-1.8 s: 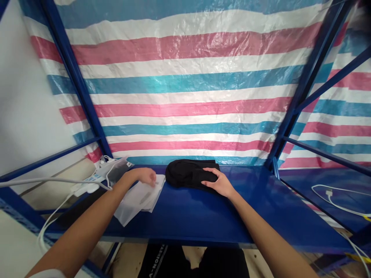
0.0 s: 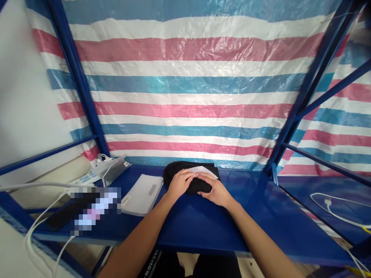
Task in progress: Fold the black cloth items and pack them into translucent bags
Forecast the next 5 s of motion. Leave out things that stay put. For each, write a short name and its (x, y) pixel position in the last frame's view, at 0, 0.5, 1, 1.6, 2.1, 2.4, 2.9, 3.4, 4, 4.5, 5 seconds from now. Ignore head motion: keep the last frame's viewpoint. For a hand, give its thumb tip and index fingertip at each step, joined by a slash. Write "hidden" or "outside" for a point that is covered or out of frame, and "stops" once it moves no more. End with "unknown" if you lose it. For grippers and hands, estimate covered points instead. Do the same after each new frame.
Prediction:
translucent bag: (201, 171) (196, 167) (198, 171) (197, 169) (202, 169) (195, 180) (198, 182) (195, 181) (197, 185) (200, 177) (209, 172)
black sock: (199, 185) (208, 179) (207, 180) (205, 179) (214, 176) (209, 177) (206, 176) (199, 179) (196, 187) (199, 184) (208, 175)
left hand: (193, 176)/(198, 176) (183, 165)/(187, 165) (193, 176)/(195, 173) (190, 179)/(198, 168) (200, 180)/(202, 173) (195, 171)/(185, 161) (201, 177)/(194, 170) (198, 175)/(194, 171) (200, 178)/(198, 174) (199, 177)/(198, 169) (198, 178)/(195, 164)
right hand: (199, 193)/(195, 177) (214, 181)/(211, 169) (213, 183)/(209, 171) (206, 182)/(211, 173) (212, 172)/(219, 171) (206, 179)/(212, 172) (205, 177)/(210, 173) (202, 181)/(206, 178) (199, 193)/(197, 183) (206, 181)/(205, 184) (213, 180)/(204, 179)

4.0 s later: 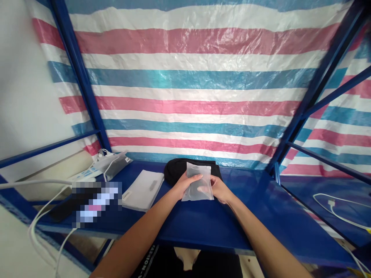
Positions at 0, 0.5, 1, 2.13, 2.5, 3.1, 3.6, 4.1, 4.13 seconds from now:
translucent bag: (198, 182) (201, 174) (210, 169) (204, 174) (205, 177) (166, 166) (119, 165) stops
black sock: (197, 184) (200, 181) (209, 172) (204, 175) (205, 178) (166, 168) (120, 168) hidden hidden
left hand: (201, 176)/(199, 171) (201, 174)/(200, 166) (199, 176)/(197, 161) (189, 167)/(187, 171) (196, 171)/(195, 170) (154, 162)/(152, 164) (111, 162)/(108, 166) (131, 174)/(125, 168) (135, 176)/(132, 170)
right hand: (199, 190)/(198, 180) (207, 179)/(206, 181) (214, 177)/(205, 176) (221, 170)/(218, 170) (221, 170)/(219, 170) (219, 171)/(218, 168) (216, 172)/(215, 170) (206, 182)/(207, 179) (205, 184)/(206, 180)

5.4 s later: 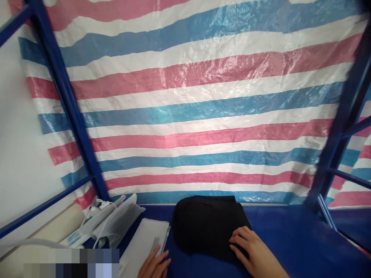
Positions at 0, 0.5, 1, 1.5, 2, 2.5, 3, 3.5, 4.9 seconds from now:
black sock: (209, 225) (209, 225) (209, 225) (211, 226) (213, 227) (215, 226) (216, 225) (217, 227) (221, 229)
right hand: (232, 246)/(228, 246) (230, 245)/(228, 245) (235, 241)/(230, 243) (249, 247)/(241, 243) (249, 242)/(247, 238) (253, 240)/(247, 236) (259, 239)/(251, 232) (254, 249)/(245, 234) (222, 259)/(222, 264)

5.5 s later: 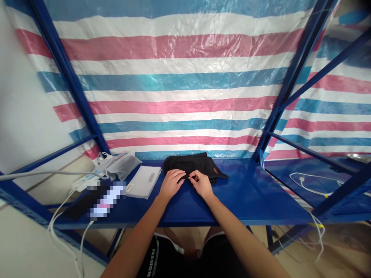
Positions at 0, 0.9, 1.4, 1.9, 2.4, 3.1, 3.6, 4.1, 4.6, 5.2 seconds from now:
black sock: (193, 168) (194, 166) (193, 167) (192, 171) (201, 208) (198, 201) (196, 207) (184, 208) (194, 207) (194, 184)
left hand: (184, 179)/(188, 174) (186, 179)/(191, 173) (186, 180)/(189, 176) (180, 187)/(185, 186) (173, 226)/(181, 219) (189, 192)/(188, 188) (170, 227)/(185, 210) (176, 203)/(177, 189) (203, 195)/(206, 188) (188, 183)/(189, 180)
right hand: (190, 177)/(190, 178) (190, 178)/(192, 179) (190, 181)/(190, 180) (225, 185)/(219, 183) (242, 225)/(234, 217) (214, 188)/(213, 184) (196, 203)/(197, 198) (179, 216)/(173, 212) (206, 198)/(210, 190) (209, 186)/(203, 181)

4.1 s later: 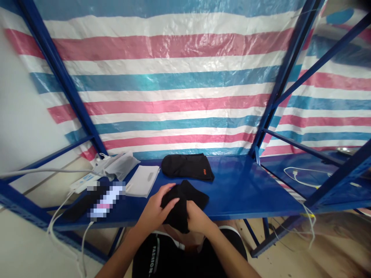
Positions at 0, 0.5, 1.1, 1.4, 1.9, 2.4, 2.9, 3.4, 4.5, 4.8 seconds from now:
black sock: (183, 205) (192, 203) (192, 181) (193, 196) (194, 195) (195, 195) (192, 192) (196, 197) (187, 195) (185, 195)
left hand: (175, 200)/(175, 187) (201, 192)/(203, 185) (186, 181)/(187, 177) (186, 204)/(192, 201) (192, 198)/(193, 195) (190, 195)/(195, 191) (193, 202)/(195, 196) (191, 194)/(195, 193) (178, 182)/(179, 176) (160, 171)/(159, 166)
right hand: (178, 213)/(171, 209) (204, 195)/(208, 187) (206, 182)/(200, 178) (207, 209)/(196, 198) (201, 195)/(201, 190) (201, 201)/(195, 192) (201, 197)/(199, 193) (199, 190)/(198, 193) (186, 183)/(186, 182) (187, 183)/(188, 182)

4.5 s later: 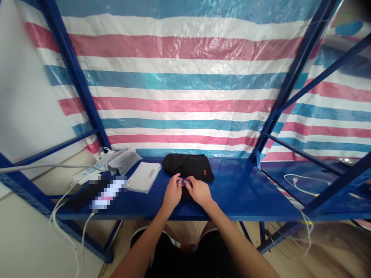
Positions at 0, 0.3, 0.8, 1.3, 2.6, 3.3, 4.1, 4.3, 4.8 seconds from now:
black sock: (187, 193) (185, 193) (186, 193) (189, 172) (198, 164) (199, 164) (199, 161) (205, 162) (205, 160)
translucent bag: (144, 177) (141, 177) (144, 176) (165, 128) (193, 152) (193, 154) (191, 150) (193, 150) (197, 148)
left hand: (179, 180)/(180, 174) (161, 168)/(160, 164) (158, 170)/(160, 163) (163, 139)/(160, 138) (186, 156)/(189, 156) (188, 159)/(187, 156) (188, 162)/(194, 153) (197, 168)/(205, 158) (191, 158)/(192, 157)
right hand: (186, 182)/(187, 181) (188, 181)/(188, 181) (188, 181)/(188, 182) (193, 161)/(194, 152) (206, 158)/(204, 156) (208, 158)/(207, 155) (207, 154)/(208, 148) (212, 153)/(213, 149) (214, 152)/(216, 149)

